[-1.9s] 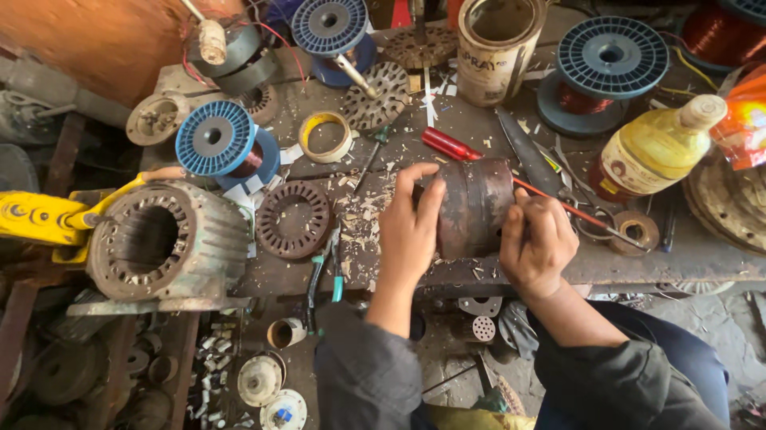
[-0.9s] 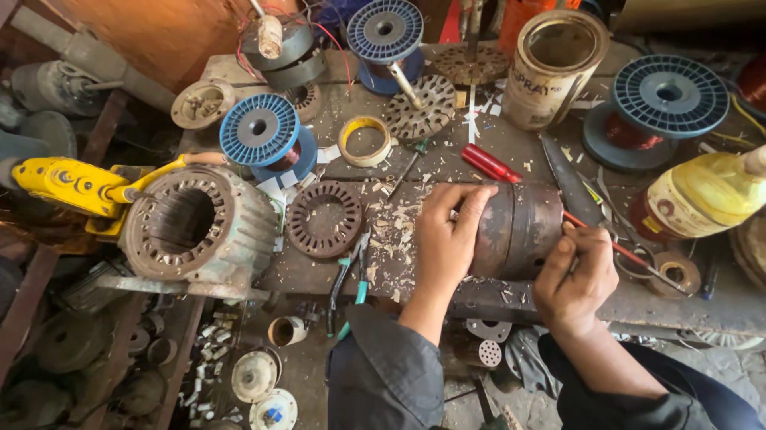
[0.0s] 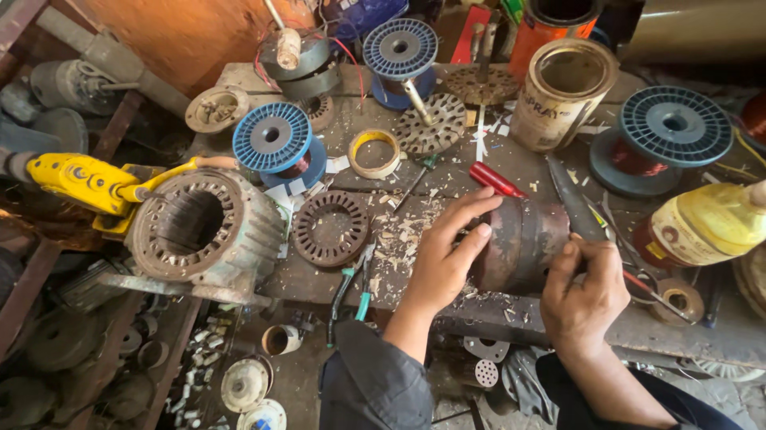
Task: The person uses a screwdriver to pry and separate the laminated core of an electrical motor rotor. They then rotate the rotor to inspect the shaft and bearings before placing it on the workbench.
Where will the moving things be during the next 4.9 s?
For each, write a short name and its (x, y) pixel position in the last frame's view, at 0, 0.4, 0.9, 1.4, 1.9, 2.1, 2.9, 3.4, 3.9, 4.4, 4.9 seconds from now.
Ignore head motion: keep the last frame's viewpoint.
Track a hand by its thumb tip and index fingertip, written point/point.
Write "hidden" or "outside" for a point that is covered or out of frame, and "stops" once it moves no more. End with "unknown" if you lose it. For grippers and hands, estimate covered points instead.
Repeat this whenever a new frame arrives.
left hand: (486, 227)/(495, 202) (480, 220)/(491, 202) (483, 219)/(493, 206) (481, 228)/(493, 207) (486, 221)/(494, 206) (479, 199)/(493, 195) (486, 211)/(496, 201) (487, 204)/(496, 200) (484, 201)/(496, 198) (480, 223)/(470, 228) (486, 234)/(476, 225)
right hand: (571, 243)/(576, 251) (568, 245)/(572, 251) (572, 243)/(575, 255) (573, 245)/(573, 256) (576, 244)/(576, 259) (576, 253)/(579, 257) (575, 244)/(575, 259) (575, 242)/(575, 258) (578, 248)/(577, 257) (574, 241)/(577, 252) (583, 228)/(587, 242)

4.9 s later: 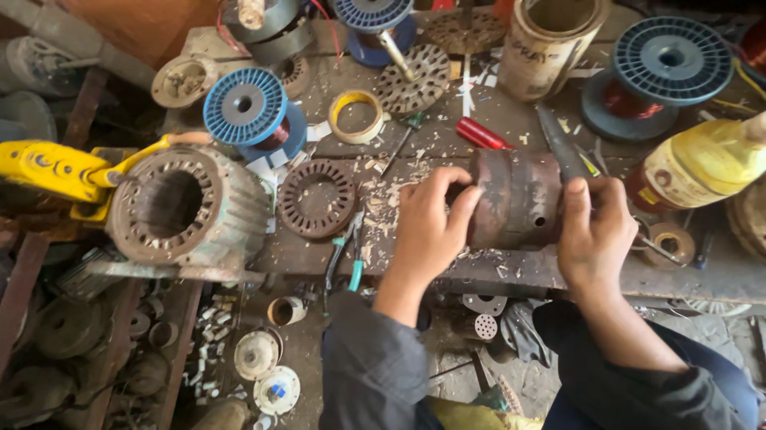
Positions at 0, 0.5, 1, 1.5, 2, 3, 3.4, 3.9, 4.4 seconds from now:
rusty motor end cover: (491, 198) (491, 199) (490, 199) (490, 197) (490, 195) (502, 177) stops
dark slotted stator ring: (518, 199) (519, 198) (518, 198) (518, 196) (519, 194) (532, 182) stops
long thin metal bolt: hidden (558, 193) (562, 191) (565, 188) (569, 186) (565, 195) (563, 199) (555, 196) (533, 205)
left hand: (476, 192)/(466, 184) (467, 194)/(465, 186) (465, 191)/(463, 187) (467, 190)/(463, 184) (468, 188)/(464, 182) (511, 199)/(511, 188) (513, 200)/(513, 189) (517, 202)/(516, 189) (500, 197)/(502, 188)
right hand: (575, 179)/(580, 193) (566, 204)/(565, 189) (576, 183)/(565, 200) (567, 187)/(556, 199) (571, 197)/(565, 186) (651, 194)/(638, 204) (638, 196)/(633, 202) (633, 199)/(606, 199) (576, 215)/(572, 206)

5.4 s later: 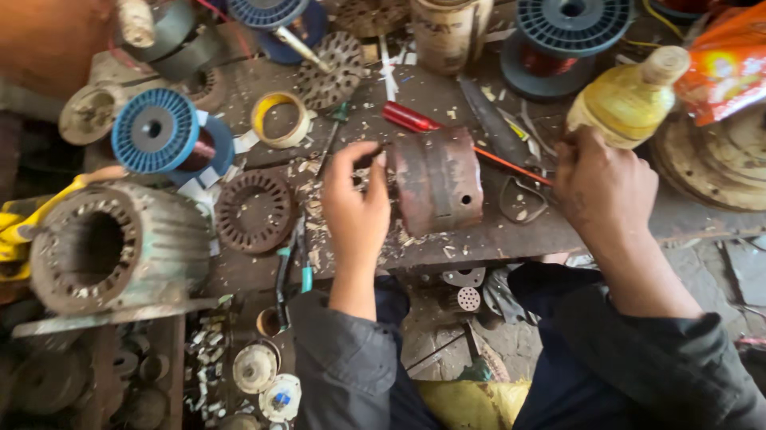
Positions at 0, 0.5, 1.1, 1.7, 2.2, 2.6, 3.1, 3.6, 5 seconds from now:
rusty motor end cover: (413, 184) (415, 184) (414, 168) (356, 185) (333, 202) (396, 160) (350, 154) (388, 161) (294, 139)
rusty motor end cover with side hole: (462, 177) (462, 177) (455, 172) (381, 196) stops
motor rotor with shaft: hidden (393, 189) (396, 157) (367, 165) (399, 199) (450, 167) (413, 154) (443, 173) (460, 194)
dark slotted stator ring: (438, 179) (438, 179) (439, 174) (404, 219) stops
left hand: (382, 158)/(375, 148) (378, 165)/(371, 181) (405, 162)/(393, 138) (367, 169)/(363, 157) (279, 191)/(294, 180) (359, 169)/(376, 122) (353, 194)/(380, 139) (383, 202)/(396, 129) (276, 168)/(308, 135)
right hand: (563, 147)/(576, 145) (548, 140)/(563, 126) (499, 127)/(488, 115) (499, 121)/(488, 120) (444, 268)/(451, 137) (426, 217)/(465, 124) (491, 127)/(471, 188) (413, 213)/(448, 123) (441, 247)/(481, 140)

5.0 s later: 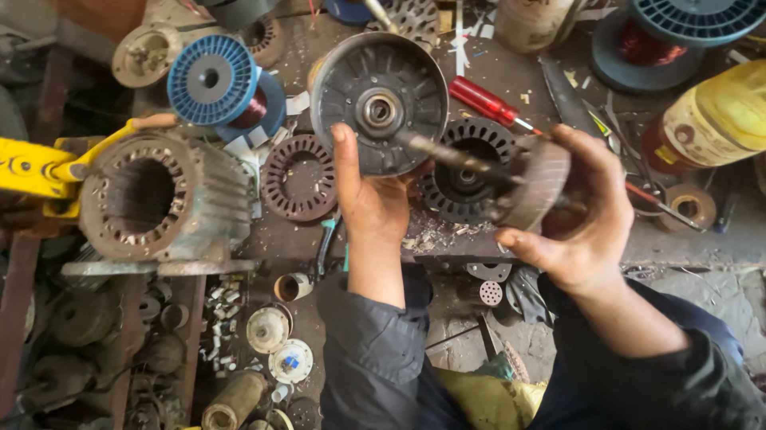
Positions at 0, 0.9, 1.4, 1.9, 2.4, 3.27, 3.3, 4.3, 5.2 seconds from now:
rusty motor end cover: (379, 105) (435, 135) (440, 131) (427, 133) (419, 138) (481, 156) (478, 155) (486, 147) (316, 134)
motor rotor with shaft: (534, 188) (516, 194) (622, 124) (560, 156) (549, 164) (499, 174) (495, 173) (511, 173) (531, 186)
left hand: (334, 135)/(366, 104) (385, 120)/(392, 121) (393, 128)/(374, 99) (382, 161)/(341, 128) (406, 169)/(353, 138) (467, 184)/(435, 158) (453, 173)/(432, 158) (512, 176)/(424, 121) (267, 168)/(292, 115)
right hand: (507, 241)/(565, 130) (522, 262)/(550, 137) (690, 152)/(633, 116) (570, 189)/(592, 142) (527, 221)/(582, 148) (509, 210)/(495, 194) (511, 212)/(493, 196) (474, 187)/(519, 131) (502, 223)/(520, 118)

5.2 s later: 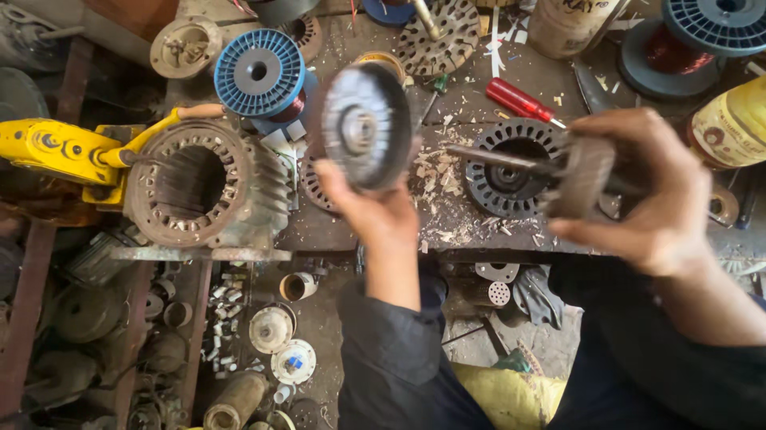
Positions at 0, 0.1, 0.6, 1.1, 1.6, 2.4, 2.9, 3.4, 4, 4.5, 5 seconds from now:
rusty motor end cover: (364, 128) (328, 131) (404, 115) (419, 105) (421, 109) (417, 102) (404, 116) stops
rusty motor end cover with side hole: (509, 174) (509, 174) (509, 174) (509, 174) (509, 174) (509, 174) (509, 174) (506, 167) (509, 170) (462, 160) (425, 155)
motor rotor with shaft: (582, 179) (624, 147) (615, 102) (589, 103) (577, 106) stops
dark slotted stator ring: (515, 168) (515, 168) (515, 168) (515, 168) (515, 168) (515, 168) (515, 168) (524, 163) (552, 163) (638, 144) (627, 155)
left hand: (319, 159)/(334, 110) (287, 174)/(298, 131) (361, 134)/(365, 119) (368, 135)/(370, 122) (356, 138)/(364, 126) (392, 135)/(382, 126) (399, 150)/(429, 149) (429, 153)/(432, 145) (555, 220)/(462, 131) (409, 182)/(422, 130) (350, 183)/(386, 128)
right hand: (547, 215)/(573, 115) (595, 192)/(639, 101) (589, 137)/(619, 68) (559, 139)/(602, 56) (614, 98)/(641, 59) outside/(533, 382) (572, 408)/(561, 357) (499, 221)/(498, 185) (563, 186)/(536, 172) (708, 106)/(656, 151) (651, 135)/(608, 150)

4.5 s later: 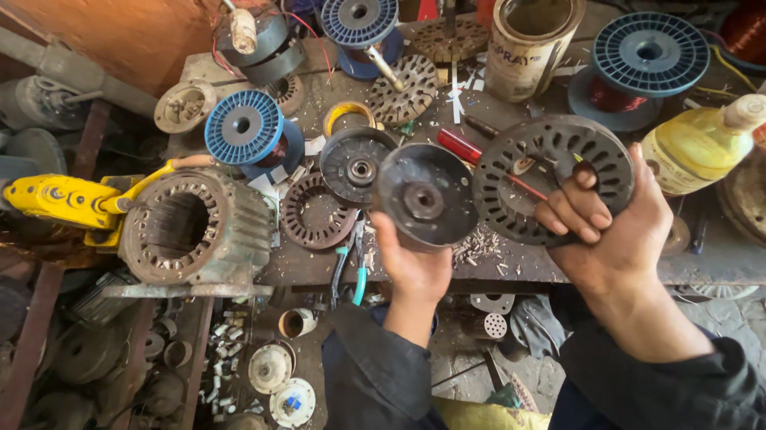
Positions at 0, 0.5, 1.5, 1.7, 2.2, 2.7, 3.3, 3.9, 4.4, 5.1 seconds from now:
rusty motor end cover with side hole: (426, 196) (394, 193) (407, 219) (413, 222) (395, 188) (381, 178) (413, 181) (416, 182) (416, 182) (303, 179)
motor rotor with shaft: (515, 141) (515, 141) (515, 141) (515, 141) (519, 148) (516, 192) (497, 216) (493, 217) (493, 216) (543, 163)
dark slotted stator ring: (553, 180) (546, 189) (487, 204) (486, 204) (467, 221) stops
left hand: (376, 218)/(392, 170) (325, 220)/(360, 170) (334, 293)/(386, 187) (337, 291)/(395, 194) (335, 240)/(358, 166) (347, 219)/(351, 167) (400, 223)/(391, 154) (415, 224)/(399, 155) (412, 225)/(396, 158) (271, 202)/(280, 175)
right hand: (640, 141)/(595, 183) (591, 169)/(560, 183) (471, 267)/(467, 240) (466, 265)/(468, 235) (506, 193)/(533, 109) (514, 228)/(518, 148) (490, 260)/(482, 192) (478, 255)/(485, 178) (477, 255)/(485, 176) (525, 189)/(544, 130)

